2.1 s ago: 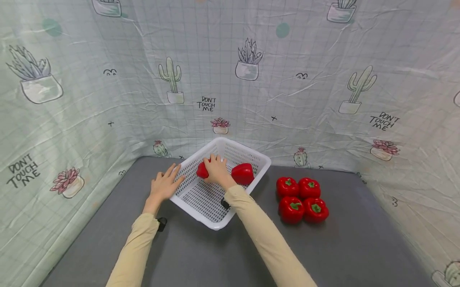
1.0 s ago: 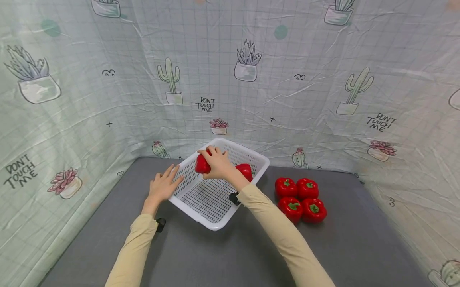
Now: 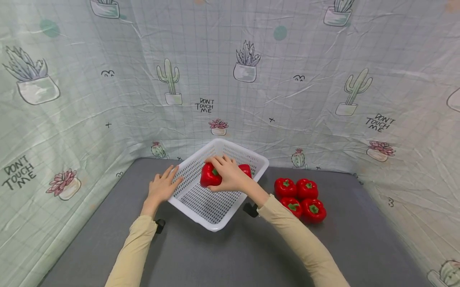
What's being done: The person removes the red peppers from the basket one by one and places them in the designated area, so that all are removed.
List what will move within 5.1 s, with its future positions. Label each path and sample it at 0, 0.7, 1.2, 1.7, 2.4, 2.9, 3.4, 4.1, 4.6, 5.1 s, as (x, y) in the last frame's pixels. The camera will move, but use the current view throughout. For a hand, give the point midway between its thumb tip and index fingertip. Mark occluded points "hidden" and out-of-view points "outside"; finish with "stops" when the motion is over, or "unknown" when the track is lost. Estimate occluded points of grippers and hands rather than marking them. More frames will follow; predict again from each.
red bell pepper: (211, 175) (227, 184) (238, 193) (251, 204) (275, 221) (288, 228) (294, 230) stops
right hand: (205, 176) (221, 186) (232, 194) (245, 206) (269, 224) (281, 230) (287, 233) stops

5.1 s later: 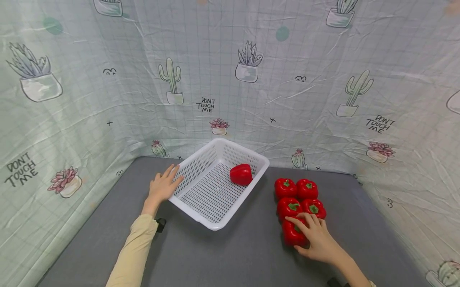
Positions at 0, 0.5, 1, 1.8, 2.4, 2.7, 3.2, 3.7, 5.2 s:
right hand: (289, 235) (288, 234) (288, 228) (290, 198) (275, 174) (267, 165) (256, 155) (243, 150) (238, 167)

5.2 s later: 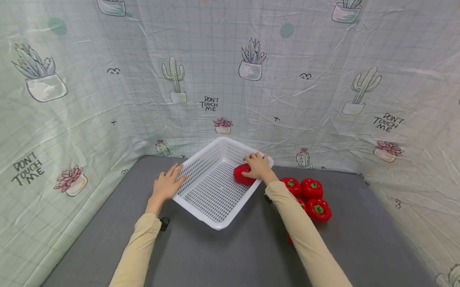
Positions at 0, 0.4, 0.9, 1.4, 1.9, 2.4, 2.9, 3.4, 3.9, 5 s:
red bell pepper: (244, 175) (243, 175) (243, 174) (242, 173) (242, 170) (239, 167) (241, 166) (243, 162) (245, 159) (265, 171)
right hand: (241, 166) (240, 170) (242, 172) (242, 170) (241, 168) (239, 167) (240, 165) (241, 161) (243, 159) (261, 172)

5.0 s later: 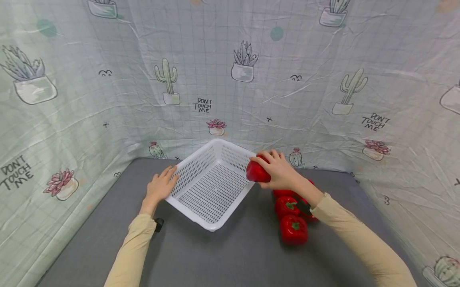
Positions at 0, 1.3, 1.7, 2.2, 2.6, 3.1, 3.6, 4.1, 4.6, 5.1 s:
red bell pepper: (258, 171) (286, 196) (297, 203) (313, 210) (320, 214) (324, 220) (324, 224) (321, 227) (319, 229) (317, 230)
right hand: (254, 172) (282, 196) (292, 202) (308, 210) (316, 214) (318, 219) (321, 224) (315, 228) (313, 231) (310, 233)

